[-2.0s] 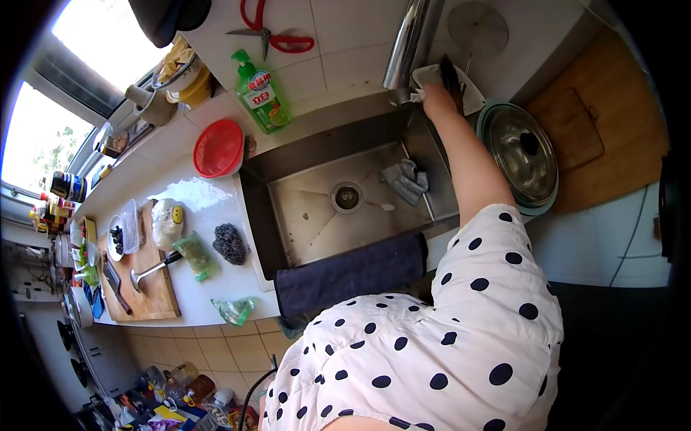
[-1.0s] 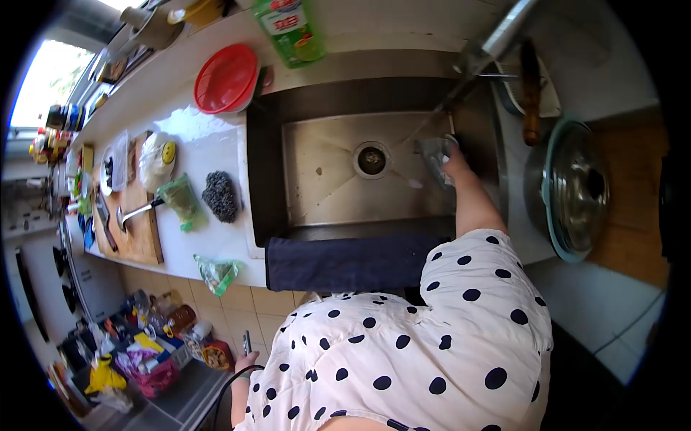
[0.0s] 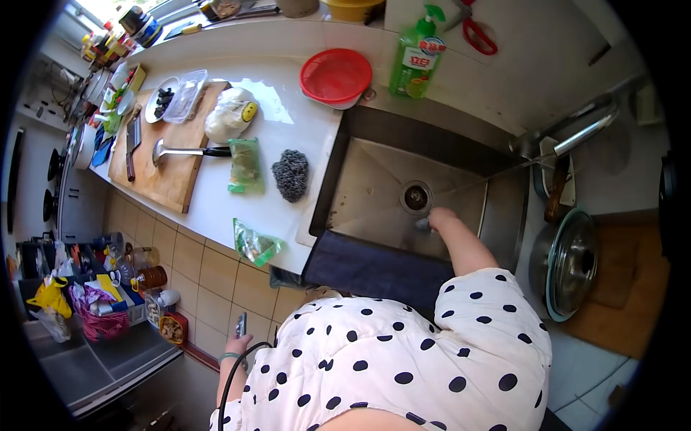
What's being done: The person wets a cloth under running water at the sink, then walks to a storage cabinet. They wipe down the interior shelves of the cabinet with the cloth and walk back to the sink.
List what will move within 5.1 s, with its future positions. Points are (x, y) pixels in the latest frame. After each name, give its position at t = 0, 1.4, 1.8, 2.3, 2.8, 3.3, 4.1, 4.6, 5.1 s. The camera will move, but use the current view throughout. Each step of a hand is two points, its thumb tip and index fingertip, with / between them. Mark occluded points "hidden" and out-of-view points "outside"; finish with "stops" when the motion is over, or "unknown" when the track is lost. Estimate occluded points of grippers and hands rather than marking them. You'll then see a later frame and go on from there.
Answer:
small white cloth: hidden (511, 168) (514, 162) (506, 174) (507, 180) (502, 159) (534, 167) (480, 191) (474, 186)
gray dish rag: (422, 224) (337, 67) stops
smartphone: (241, 325) (241, 309) (241, 307) (239, 306) (240, 307) (244, 306) (248, 311) (251, 310) (252, 316)
left hand: (251, 337)/(242, 338) (246, 322)/(245, 324) (246, 319)/(244, 321) (244, 323)/(241, 324) (245, 322)/(242, 323) (248, 322)/(244, 322) (254, 326)/(248, 327) (259, 324)/(252, 325) (257, 328)/(256, 330)
right hand: (430, 219)/(431, 217) (519, 156)/(516, 154) (517, 157)/(520, 151) (523, 155)/(519, 159) (530, 158)/(522, 164) (524, 157)/(518, 149) (538, 159)/(543, 153) (486, 174)/(483, 176) (478, 167)/(477, 180)

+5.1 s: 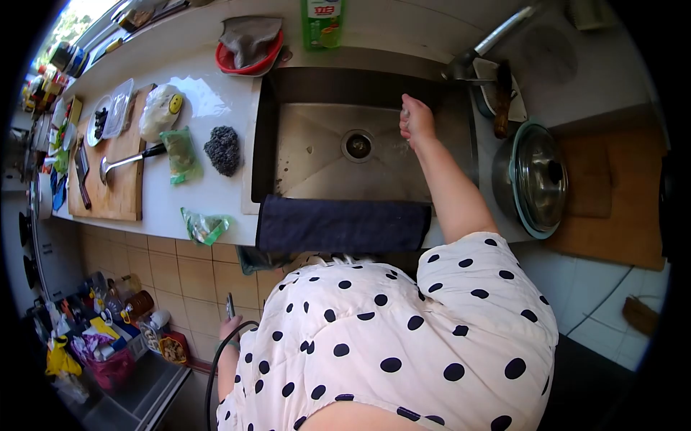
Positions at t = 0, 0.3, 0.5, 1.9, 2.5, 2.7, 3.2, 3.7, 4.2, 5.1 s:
small white cloth: (405, 113) (409, 97) (411, 142) (81, 251) (53, 255) (48, 256) (37, 250) (36, 296) (43, 332) (51, 345)
smartphone: (230, 306) (220, 314) (212, 323) (125, 333) (74, 315) (63, 311) (63, 306) (61, 313) (59, 317) (63, 320)
left hand: (238, 316)/(238, 319) (232, 322)/(227, 324) (223, 330)/(220, 331) (126, 335)/(134, 338) (74, 315)/(78, 315) (63, 311)/(66, 310) (60, 303)/(68, 306) (57, 311)/(63, 312) (55, 314)/(62, 316) (59, 316)/(66, 319)
right hand: (404, 94)/(407, 106) (410, 89)/(401, 89) (409, 141)/(411, 133) (81, 254)/(80, 250) (52, 256)/(51, 254) (47, 257)/(47, 255) (36, 251)/(37, 250) (34, 296)/(35, 298) (42, 329)/(42, 331) (50, 343)/(50, 344)

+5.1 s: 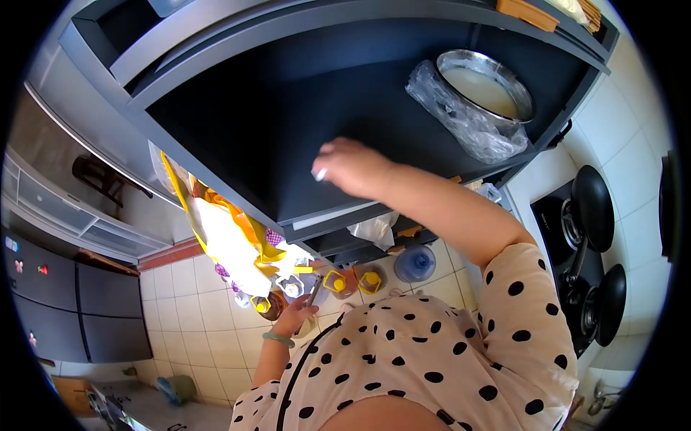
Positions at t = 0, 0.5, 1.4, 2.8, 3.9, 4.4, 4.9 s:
small white cloth: (321, 173) (389, 78) (323, 173) (439, 143) (433, 137) (310, 186) (343, 142)
smartphone: (313, 292) (304, 290) (300, 291) (310, 293) (304, 303) (305, 299) (296, 302)
left hand: (316, 308)/(310, 296) (306, 308)/(301, 296) (301, 308)/(298, 296) (312, 312)/(308, 299) (305, 321)/(302, 308) (306, 318)/(303, 304) (299, 319)/(297, 306)
right hand: (335, 170)/(330, 168) (390, 73)/(389, 72) (334, 169)/(326, 167) (450, 153)/(444, 148) (437, 155)/(434, 153) (333, 190)/(321, 191) (356, 148)/(345, 146)

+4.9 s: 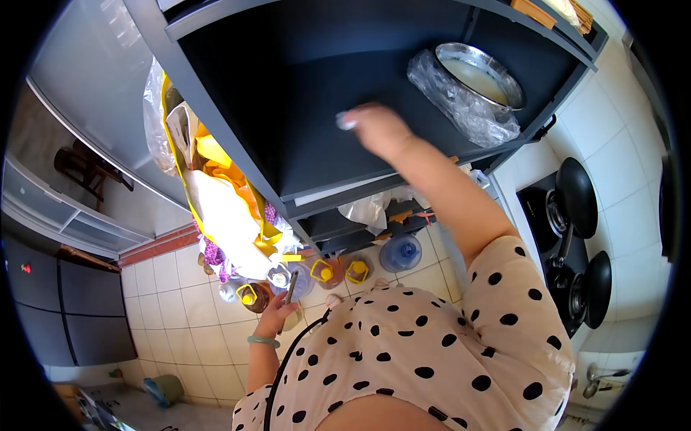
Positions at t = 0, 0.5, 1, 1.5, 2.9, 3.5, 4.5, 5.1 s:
small white cloth: (344, 121) (382, 178) (392, 183) (402, 189) (401, 131) stops
right hand: (360, 126)/(349, 124) (403, 189)/(385, 182) (296, 230)/(282, 223) (413, 189)/(403, 179) (509, 138)/(508, 136) (531, 108)/(516, 118) (524, 94)/(524, 103) (516, 91)/(519, 96)

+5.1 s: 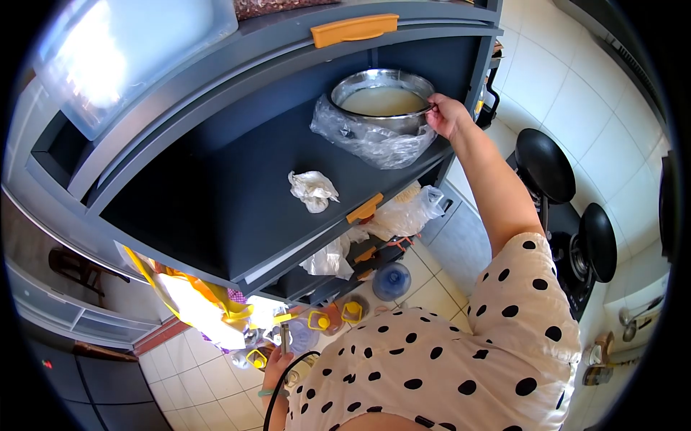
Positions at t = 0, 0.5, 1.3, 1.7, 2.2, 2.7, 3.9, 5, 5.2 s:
small white cloth: (313, 190) (313, 190) (313, 190) (313, 190) (313, 190) (324, 175) (344, 168) (353, 150) (366, 133)
steel bowl of pale liquid with plastic bag: (380, 106) (367, 99) (250, 144) (233, 165) (230, 172) stops
right hand: (428, 96)/(431, 101) (420, 87)/(422, 91) (293, 118)/(299, 117) (267, 145)/(273, 144) (264, 152)/(267, 156) (307, 199)/(296, 187) (362, 167)/(353, 167) (360, 150)/(360, 147) (365, 141)/(365, 138)

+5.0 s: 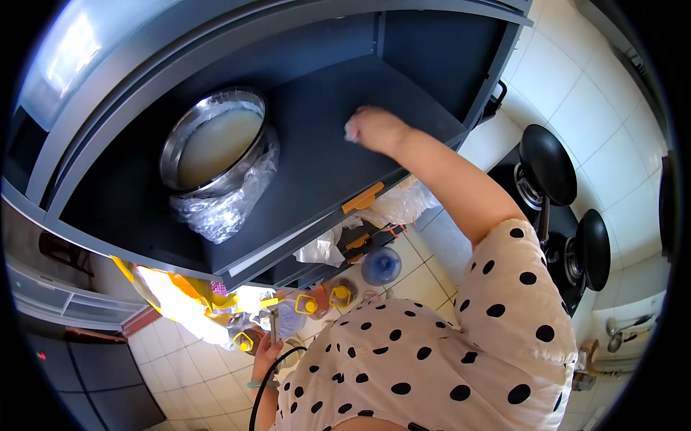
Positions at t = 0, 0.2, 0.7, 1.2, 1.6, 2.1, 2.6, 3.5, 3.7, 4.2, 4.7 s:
small white cloth: (352, 131) (367, 115) (301, 126) (379, 118) (368, 146) (373, 156) (381, 132) (432, 103) (416, 89) (299, 98) hidden
right hand: (360, 132)/(360, 129) (366, 122)/(367, 119) (312, 130)/(310, 125) (386, 120)/(383, 119) (374, 155)/(372, 154) (383, 160)/(378, 160) (382, 143)/(377, 139) (445, 121)/(436, 111) (424, 99)/(422, 97) (309, 107)/(304, 107) (354, 60)/(356, 60)

